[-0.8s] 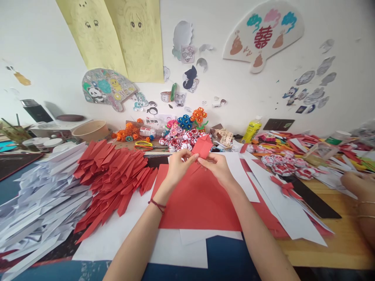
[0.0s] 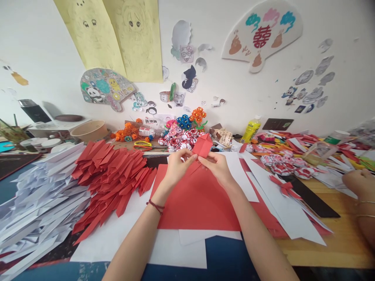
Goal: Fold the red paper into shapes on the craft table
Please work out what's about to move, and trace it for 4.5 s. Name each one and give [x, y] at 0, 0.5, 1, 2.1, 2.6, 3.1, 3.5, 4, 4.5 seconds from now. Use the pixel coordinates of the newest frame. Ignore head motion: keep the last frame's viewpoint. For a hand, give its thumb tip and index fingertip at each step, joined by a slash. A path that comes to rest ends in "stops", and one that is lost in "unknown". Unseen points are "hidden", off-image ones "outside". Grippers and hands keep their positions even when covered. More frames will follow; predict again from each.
red folded paper piece: [203, 146] [203, 146] [205, 147] [199, 160] [194, 167] [197, 175] stops
left hand: [196, 155]/[194, 159] [196, 154]/[194, 158] [199, 156]/[197, 161] [190, 162]/[189, 164] [187, 161]/[185, 166] [190, 175]/[188, 172] [188, 176]/[185, 177] [187, 176]/[190, 172] [188, 176]/[192, 172]
right hand: [200, 157]/[196, 156] [200, 157]/[197, 156] [202, 156]/[200, 157] [208, 154]/[207, 155] [200, 167]/[202, 166] [204, 174]/[205, 173] [204, 175]/[205, 175] [202, 176]/[201, 171] [203, 175]/[201, 173]

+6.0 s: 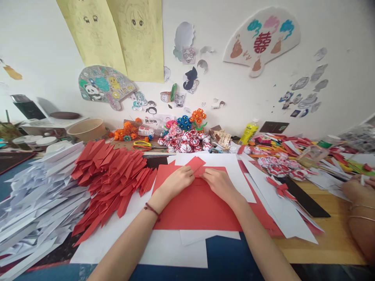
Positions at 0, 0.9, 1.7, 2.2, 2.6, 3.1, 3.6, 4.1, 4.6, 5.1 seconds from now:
red folded paper piece: [199, 173] [199, 174] [199, 176] [199, 177] [199, 176] [199, 177] [198, 176] [198, 178] [198, 184] [198, 184]
left hand: [193, 180]/[190, 182] [192, 180]/[191, 184] [187, 182]/[197, 177] [189, 180]/[194, 180] [188, 180]/[193, 178] [188, 180]/[195, 177] [191, 175]/[191, 177] [194, 177]/[194, 178] [197, 179]/[196, 181] [195, 178]/[194, 181]

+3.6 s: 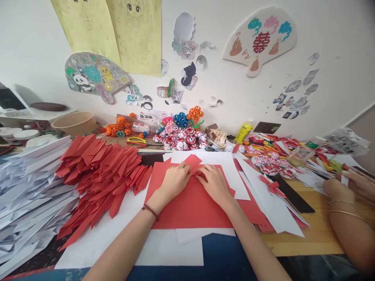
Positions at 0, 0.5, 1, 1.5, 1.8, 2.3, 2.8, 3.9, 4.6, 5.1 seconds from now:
red folded paper piece: [195, 174] [195, 176] [195, 182] [195, 182] [195, 183] [196, 179] [199, 174] [197, 178] stops
left hand: [188, 173]/[188, 175] [192, 175]/[191, 176] [194, 177]/[193, 179] [192, 176]/[191, 179] [194, 177]/[193, 179] [191, 173]/[192, 174] [189, 171]/[194, 167] [190, 179]/[191, 183] [189, 180]/[190, 183] [189, 178]/[188, 181]
right hand: [200, 175]/[197, 174] [198, 176]/[197, 174] [198, 177]/[198, 179] [199, 175]/[197, 178] [198, 176]/[196, 178] [202, 172]/[199, 173] [207, 168]/[203, 169] [205, 182]/[204, 181] [205, 181]/[204, 182] [204, 178]/[205, 181]

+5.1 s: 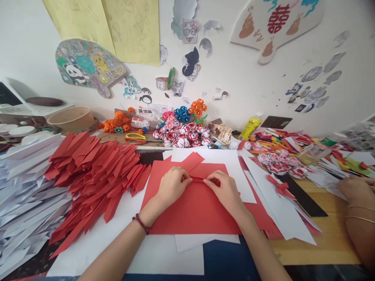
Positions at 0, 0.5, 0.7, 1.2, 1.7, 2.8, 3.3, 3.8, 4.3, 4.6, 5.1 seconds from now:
left hand: [189, 179]/[188, 182] [188, 179]/[187, 182] [188, 179]/[187, 182] [189, 179]/[195, 179] [182, 178]/[193, 182] [195, 181]/[197, 181] [196, 178]/[195, 177] [198, 178]/[195, 177] [198, 179]/[195, 177] [198, 180]/[196, 179] [192, 178]/[192, 181]

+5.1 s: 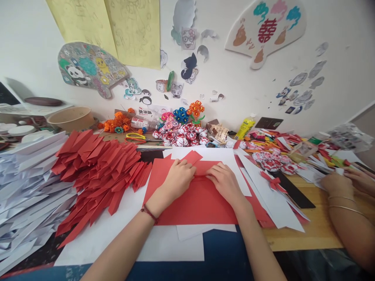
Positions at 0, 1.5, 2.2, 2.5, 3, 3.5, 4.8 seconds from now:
red folded paper piece: [200, 176] [200, 178] [200, 176] [198, 179] [191, 187] [85, 169] hidden
left hand: [192, 174]/[192, 177] [189, 182]/[189, 186] [192, 174]/[190, 176] [195, 179]/[193, 179] [184, 189]/[188, 183] [96, 158]/[101, 157] [193, 166]/[187, 162]
right hand: [210, 174]/[206, 176] [212, 177]/[204, 179] [211, 174]/[209, 180] [202, 180]/[202, 181] [203, 181]/[203, 195] [195, 175]/[190, 185] [215, 164]/[208, 170]

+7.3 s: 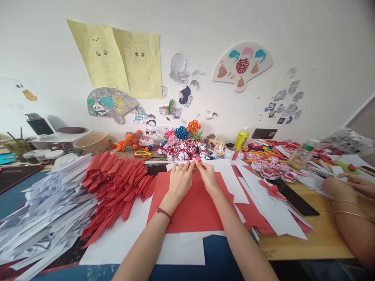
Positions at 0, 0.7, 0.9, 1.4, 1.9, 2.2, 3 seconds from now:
red folded paper piece: [195, 166] [194, 167] [194, 169] [192, 169] [192, 169] [191, 170] [188, 175]
left hand: [191, 171]/[196, 162] [191, 168]/[191, 168] [190, 166]/[190, 166] [191, 165]/[191, 164] [190, 165]/[189, 164] [190, 165]/[189, 165] [187, 162]/[187, 164]
right hand: [197, 161]/[193, 166] [197, 162]/[195, 168] [196, 162]/[194, 169] [195, 163]/[195, 171] [194, 163]/[192, 163] [193, 164]/[192, 165] [190, 167]/[189, 170]

